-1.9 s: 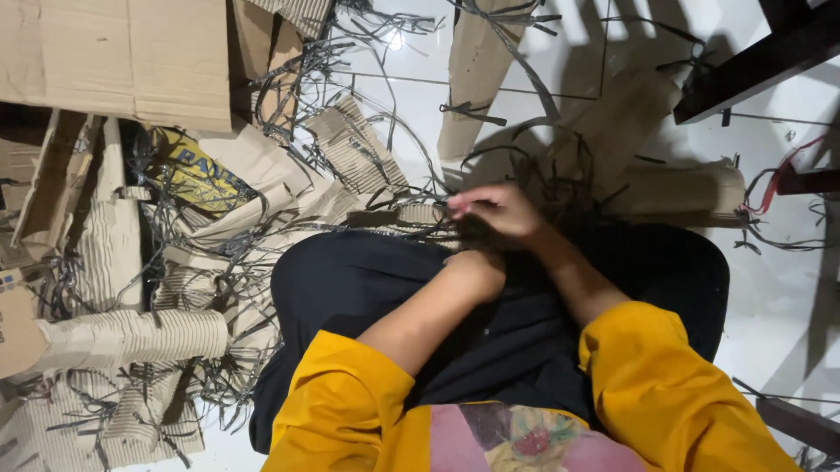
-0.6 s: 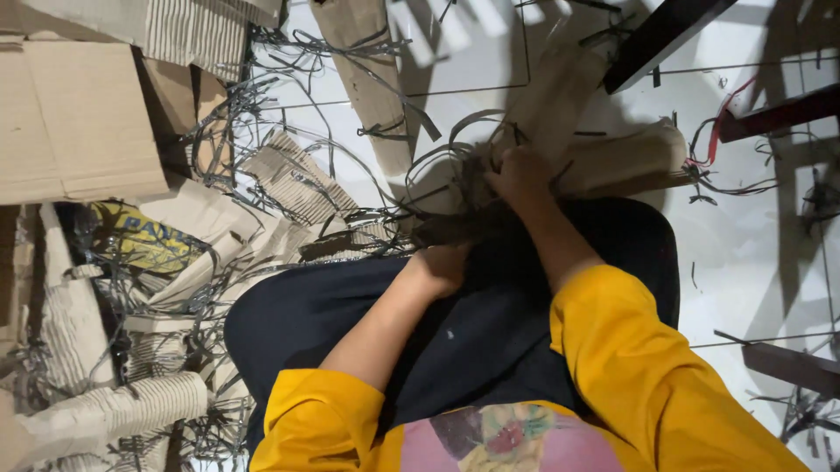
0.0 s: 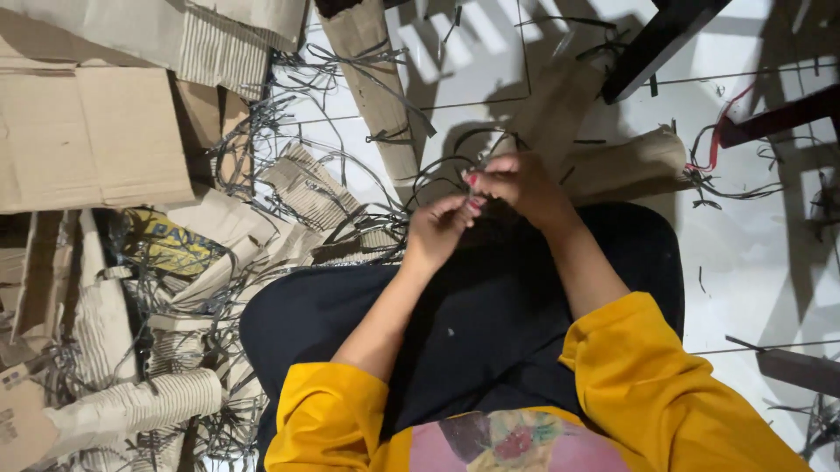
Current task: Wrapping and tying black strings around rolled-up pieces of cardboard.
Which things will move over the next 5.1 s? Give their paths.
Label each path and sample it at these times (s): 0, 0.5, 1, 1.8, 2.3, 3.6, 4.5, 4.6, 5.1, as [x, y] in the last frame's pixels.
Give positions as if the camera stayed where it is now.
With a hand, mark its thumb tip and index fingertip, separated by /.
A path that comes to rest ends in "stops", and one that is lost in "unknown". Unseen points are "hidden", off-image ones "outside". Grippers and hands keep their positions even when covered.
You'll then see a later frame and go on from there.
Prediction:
black string: [472, 187] [447, 186] [459, 92] [395, 163] [404, 157] [414, 185] [401, 191] stops
left hand: [475, 205]/[478, 201] [426, 177]/[437, 166] [395, 180]/[403, 177] [367, 181]/[360, 171] [376, 176]/[369, 156] [401, 205]/[402, 202] [405, 187]/[414, 182] [405, 187]/[413, 186] [398, 196]/[406, 189]
right hand: [466, 179]/[477, 184] [467, 189]/[461, 201] [524, 125]/[521, 118] [427, 126]/[421, 122] [427, 142]/[431, 126] [442, 189]/[441, 187] [407, 184]/[406, 185] [411, 178]/[407, 182] [407, 185]/[406, 185]

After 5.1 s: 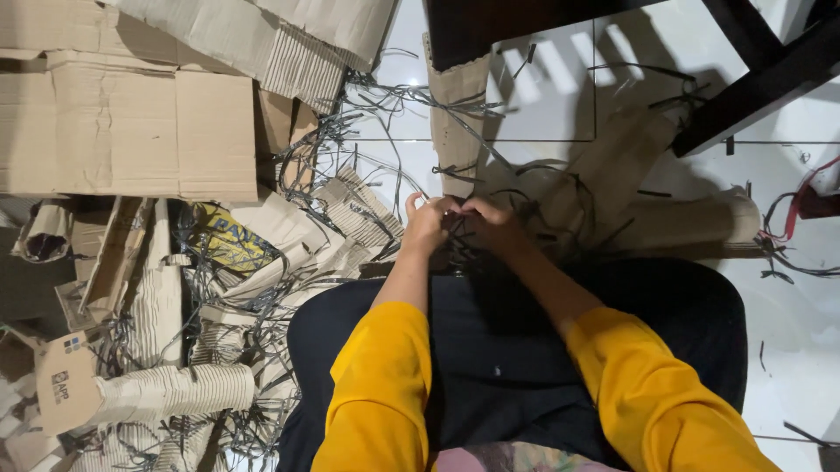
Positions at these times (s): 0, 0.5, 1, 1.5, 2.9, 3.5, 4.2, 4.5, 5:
black string: [455, 215] [447, 209] [449, 217] [467, 202] [452, 214] [451, 215] [445, 213] [448, 214] [447, 204]
left hand: [447, 220]/[455, 215] [449, 208]/[450, 207] [441, 217]/[438, 209] [446, 210]/[446, 211] [435, 219]/[450, 203] [457, 208]/[450, 216] [448, 213]/[443, 215] [449, 213]/[449, 214] [431, 198]/[434, 199]
right hand: [459, 213]/[459, 213] [457, 218]/[449, 216] [464, 215]/[467, 213] [495, 188]/[494, 181] [449, 235]/[454, 234] [452, 208]/[453, 206] [447, 212]/[446, 210] [449, 208]/[446, 212] [462, 205]/[471, 204]

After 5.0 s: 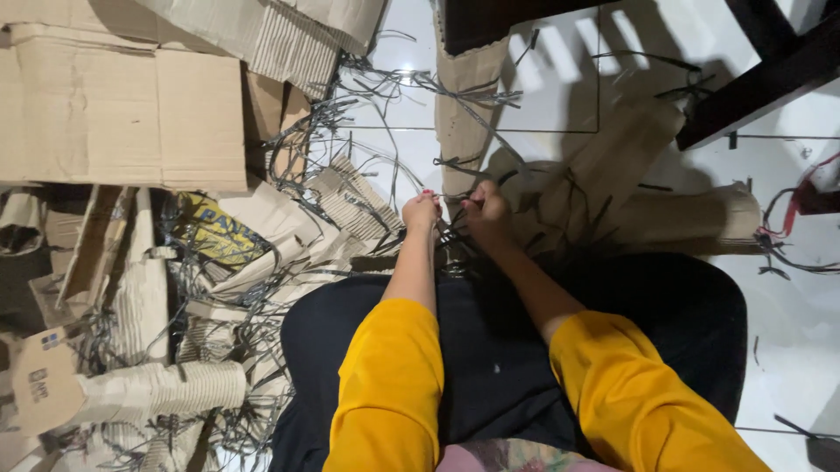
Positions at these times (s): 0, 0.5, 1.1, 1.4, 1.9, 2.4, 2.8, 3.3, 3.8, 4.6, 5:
left hand: [432, 191]/[435, 192] [429, 191]/[437, 190] [453, 199]/[444, 200] [448, 214]/[452, 199] [444, 215]/[448, 212] [449, 205]/[446, 201] [449, 200]/[446, 199] [445, 199]/[447, 199] [438, 191]/[441, 192] [449, 194]/[444, 193] [440, 189]/[438, 188]
right hand: [467, 199]/[477, 198] [473, 197]/[485, 203] [464, 209]/[469, 198] [496, 243]/[501, 247] [460, 217]/[454, 201] [453, 200]/[450, 198] [460, 191]/[468, 188] [456, 208]/[455, 203] [458, 197]/[458, 200] [455, 207]/[452, 206] [447, 208]/[445, 208]

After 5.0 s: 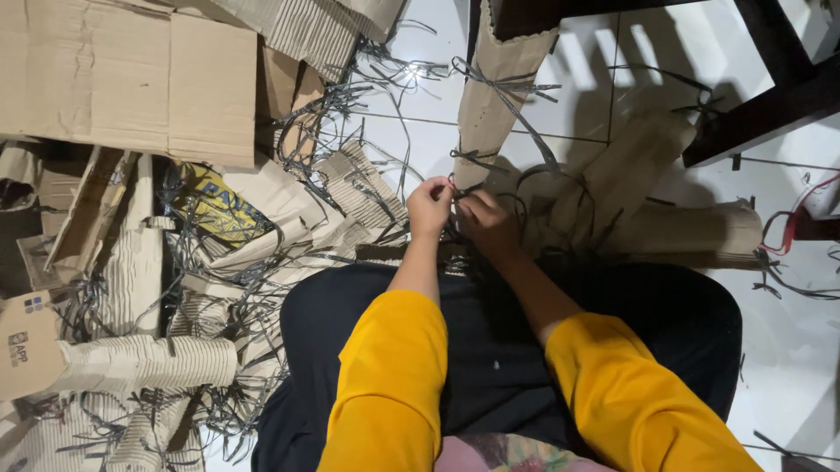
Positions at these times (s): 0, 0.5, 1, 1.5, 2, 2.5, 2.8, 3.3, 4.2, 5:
left hand: [449, 184]/[448, 183] [459, 198]/[456, 192] [457, 197]/[455, 193] [453, 194]/[451, 190] [446, 191]/[434, 186] [431, 189]/[426, 182] [448, 230]/[443, 218] [486, 252]/[475, 248] [486, 254]/[491, 255] [440, 236]/[435, 224]
right hand: [458, 202]/[456, 202] [455, 209]/[456, 206] [460, 192]/[463, 190] [460, 192]/[459, 191] [458, 199]/[460, 195] [471, 206]/[477, 196] [481, 226]/[485, 221] [543, 219]/[541, 225] [577, 206]/[581, 200] [666, 157]/[645, 155]

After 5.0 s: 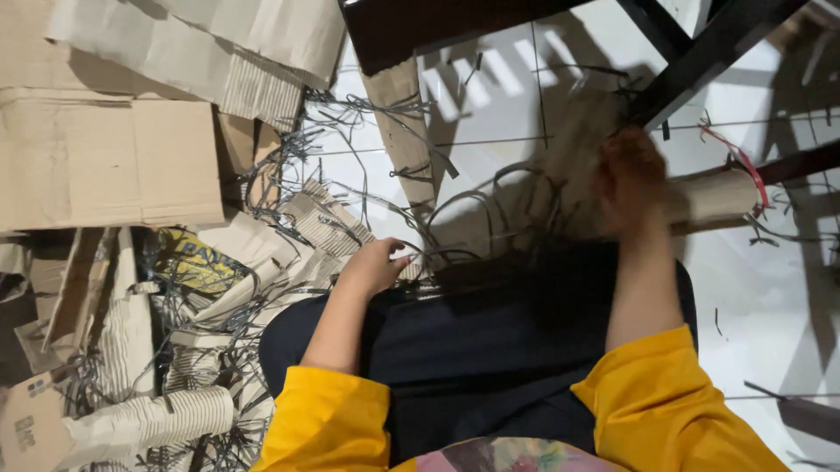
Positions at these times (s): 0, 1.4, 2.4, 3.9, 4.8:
black string: hidden [307, 240] [322, 225] [333, 214] [443, 205]
left hand: [406, 258]/[402, 247] [232, 215]/[245, 215] [293, 236]/[294, 215] [310, 194]/[341, 182] [421, 243]/[423, 225]
right hand: [600, 145]/[582, 147] [386, 253]/[389, 259] [347, 235]/[353, 229] [344, 220]/[348, 228] [480, 222]/[498, 211]

